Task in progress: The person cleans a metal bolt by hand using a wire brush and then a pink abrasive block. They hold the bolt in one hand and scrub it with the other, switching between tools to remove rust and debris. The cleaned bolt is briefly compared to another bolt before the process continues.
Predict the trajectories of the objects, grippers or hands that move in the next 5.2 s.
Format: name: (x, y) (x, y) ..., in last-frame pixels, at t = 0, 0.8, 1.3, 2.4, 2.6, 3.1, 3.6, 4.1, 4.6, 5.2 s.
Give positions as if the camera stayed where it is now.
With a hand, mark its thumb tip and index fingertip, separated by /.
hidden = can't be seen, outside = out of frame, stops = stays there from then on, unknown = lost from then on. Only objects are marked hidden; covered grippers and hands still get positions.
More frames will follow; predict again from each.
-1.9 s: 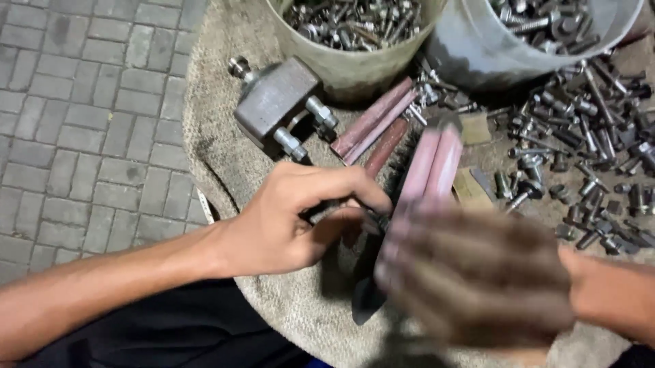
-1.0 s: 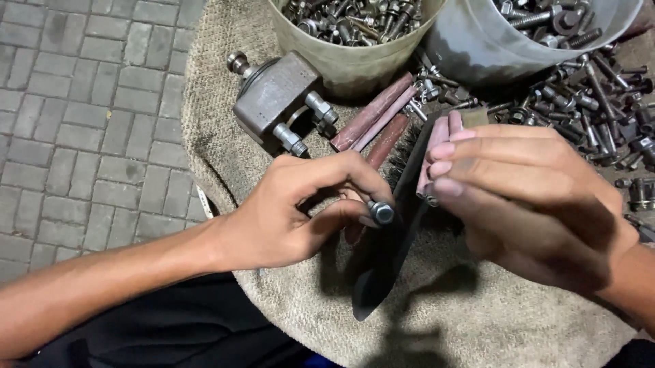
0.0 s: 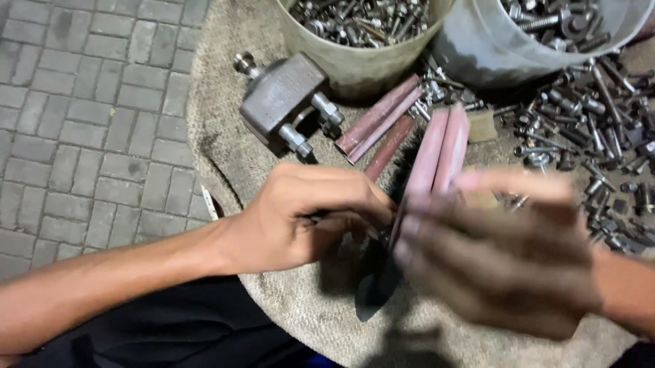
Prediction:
hex flange bolt: (383, 235) (381, 242) (386, 236) (387, 239) (389, 220) (393, 207) (390, 212) (391, 210) (391, 211) (393, 215)
pink folded abrasive block: (432, 179) (424, 212) (448, 156) (470, 160) (478, 154) (447, 153) (437, 183) (442, 178) (447, 164) (439, 187)
left hand: (362, 218)/(382, 224) (342, 206)/(381, 228) (364, 208)/(385, 221) (366, 224)/(391, 220) (367, 204)/(390, 211) (382, 227)/(388, 213) (381, 229)/(375, 221) (384, 228)/(373, 224) (380, 229)/(374, 224) (379, 231)/(376, 228)
right hand: (393, 254)/(393, 260) (396, 293)/(394, 301) (443, 213)/(426, 220) (418, 230)/(411, 242) (465, 225)/(458, 226) (436, 220)/(433, 219) (431, 292)/(393, 265) (393, 241)/(400, 274) (416, 252)/(406, 258) (437, 300)/(395, 273)

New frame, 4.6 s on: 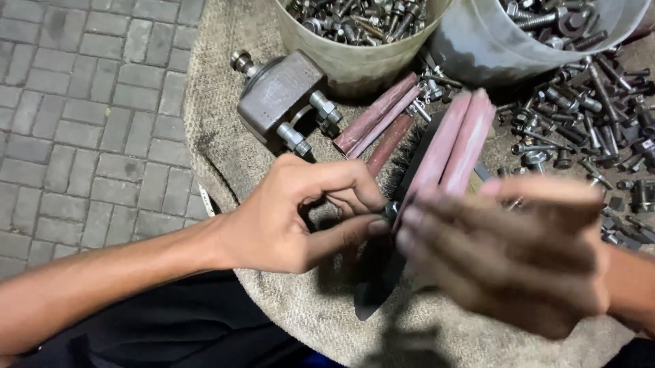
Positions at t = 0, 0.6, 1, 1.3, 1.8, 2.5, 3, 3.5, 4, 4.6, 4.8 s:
hex flange bolt: (392, 211) (394, 214) (393, 214) (393, 211) (394, 209) (382, 205) (385, 211) (387, 220) (391, 206) (386, 220) (385, 222)
pink folded abrasive block: (448, 164) (440, 186) (441, 184) (444, 174) (457, 152) (461, 161) (440, 169) (432, 184) (435, 174) stops
left hand: (381, 228)/(376, 223) (380, 230)/(378, 227) (384, 227)/(383, 224) (383, 221)/(385, 221) (381, 216)/(389, 214) (380, 213)/(388, 217) (372, 217)/(391, 224) (372, 219)/(388, 229) (380, 205)/(381, 225) (360, 211)/(388, 211) (353, 204)/(386, 209)
right hand: (417, 251)/(407, 257) (439, 299)/(397, 272) (402, 257)/(403, 281) (408, 251)/(408, 273) (443, 239)/(407, 239) (448, 252)/(411, 260) (414, 241)/(401, 259) (400, 256)/(401, 282) (409, 256)/(405, 267) (400, 272)/(400, 275) (403, 255)/(409, 264)

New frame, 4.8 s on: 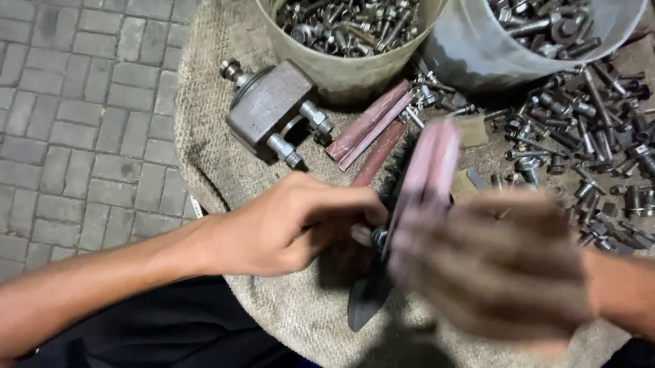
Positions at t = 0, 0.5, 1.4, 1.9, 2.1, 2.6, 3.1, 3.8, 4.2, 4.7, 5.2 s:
hex flange bolt: (378, 236) (378, 233) (377, 228) hidden hidden hidden hidden (377, 230) (376, 233) (380, 227) (360, 201)
pink folded abrasive block: (424, 192) (417, 212) (424, 191) (411, 214) (415, 201) (412, 216) (414, 206) (440, 179) (434, 176) (463, 126) hidden
black wire brush: (376, 271) (376, 271) (376, 271) (376, 271) (376, 271) (376, 271) (376, 271) (398, 239) (416, 259) (422, 256) (422, 256)
left hand: (346, 217)/(378, 223) (336, 217)/(372, 230) (343, 218)/(377, 218) (352, 221)/(367, 229) (345, 238)/(383, 226) (335, 238)/(380, 225) (342, 228)/(377, 228) (359, 221)/(378, 220) (362, 224)/(374, 224) (348, 233)/(380, 219) (357, 216)/(362, 191)
right hand: (396, 270)/(401, 280) (393, 315)/(381, 299) (395, 294)/(386, 275) (403, 313)/(374, 288) (373, 272)/(384, 281) (404, 319)/(375, 289) (382, 294)/(378, 284) (426, 253)/(408, 259) (407, 257)/(391, 255) (430, 188)/(432, 170) (446, 128)/(436, 130)

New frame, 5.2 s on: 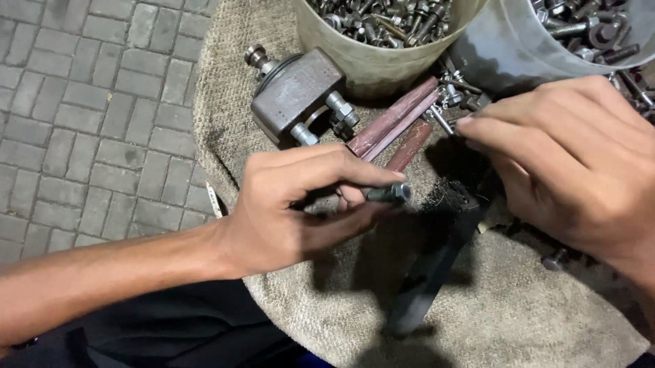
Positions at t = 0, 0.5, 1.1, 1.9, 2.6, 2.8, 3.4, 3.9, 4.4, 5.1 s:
hex flange bolt: (387, 193) (381, 188) (380, 192) (394, 214) (394, 208) (394, 207) (395, 202) (395, 219) (393, 216) (394, 225)
left hand: (382, 209)/(391, 182) (390, 207)/(373, 197) (390, 208)/(366, 199) (394, 216)/(371, 211) (395, 222)/(388, 230) (407, 244)/(394, 239) (394, 206)/(391, 195) (401, 227)/(399, 220) (397, 223)/(380, 215) (392, 230)/(391, 215)
right hand: (479, 123)/(468, 125) (460, 139)/(453, 131) (451, 169)/(452, 167) (408, 240)/(410, 204) (406, 245)/(407, 215) (412, 258)/(419, 233) (470, 232)/(431, 199) (443, 251)/(406, 231) (473, 242)/(442, 213) (501, 195)/(511, 182)

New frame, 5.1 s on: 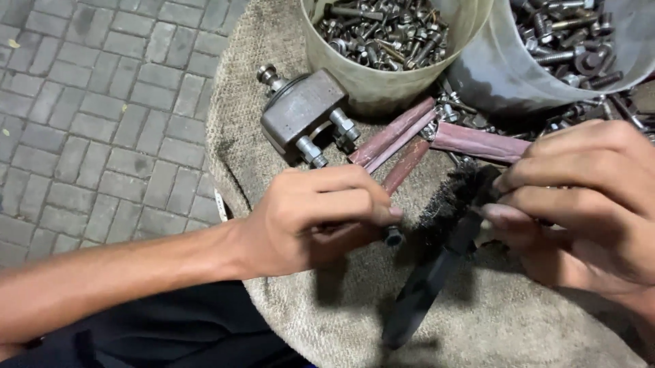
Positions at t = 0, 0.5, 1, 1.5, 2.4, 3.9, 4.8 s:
hex flange bolt: (391, 234) (402, 234) (413, 234) (409, 226) (403, 232) stops
hex flange bolt: hidden hidden hidden hidden hidden (522, 211) (509, 219)
left hand: (389, 239)/(388, 225) (396, 238)/(391, 243) (411, 234)/(412, 226) (406, 224)/(417, 216) (401, 230)/(414, 219) (397, 226)/(413, 217) (399, 232)/(413, 214)
right hand: (493, 209)/(503, 197) (404, 264)/(401, 227) (448, 221)/(431, 223) (554, 168)/(588, 165) (583, 299)/(560, 254) (525, 210)/(517, 198) (516, 219)/(514, 199)

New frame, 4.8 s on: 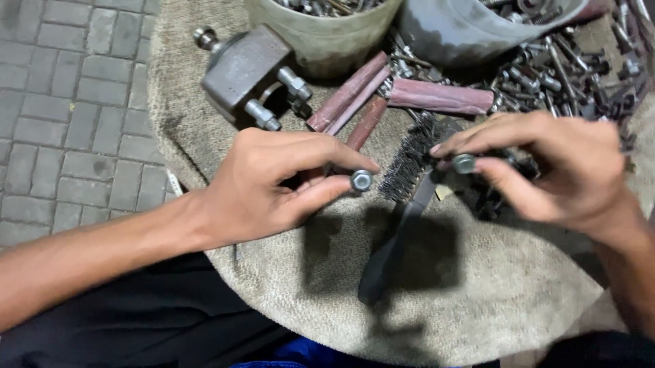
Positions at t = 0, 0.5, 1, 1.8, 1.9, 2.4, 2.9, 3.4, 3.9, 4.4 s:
hex flange bolt: (359, 181) (357, 174) (359, 161) (364, 165) (356, 166) (348, 169) (359, 162) (356, 158) (348, 162) (344, 157)
pink folded abrasive block: (441, 97) (441, 97) (441, 97) (441, 97) (441, 97) (435, 97) (452, 95) (439, 75) (409, 111) (395, 118)
hex flange bolt: (464, 164) (399, 159) (400, 158) (416, 145) (441, 122) hidden hidden hidden hidden hidden
left hand: (355, 185)/(369, 167) (355, 198)/(353, 171) (354, 185)/(355, 164) (356, 181)/(363, 155) (349, 181)/(354, 153) (347, 181)/(355, 153) (352, 175)/(366, 150) (348, 168)/(363, 146) (326, 157)/(350, 155) (334, 158)/(346, 149)
right hand: (470, 163)/(467, 143) (398, 163)/(403, 134) (387, 172)/(405, 136) (410, 150)/(421, 127) (448, 125)/(452, 118) (456, 101)/(445, 80) (453, 102)/(457, 76) (435, 97)/(420, 36) (417, 118)/(398, 101) (406, 179)/(374, 143)

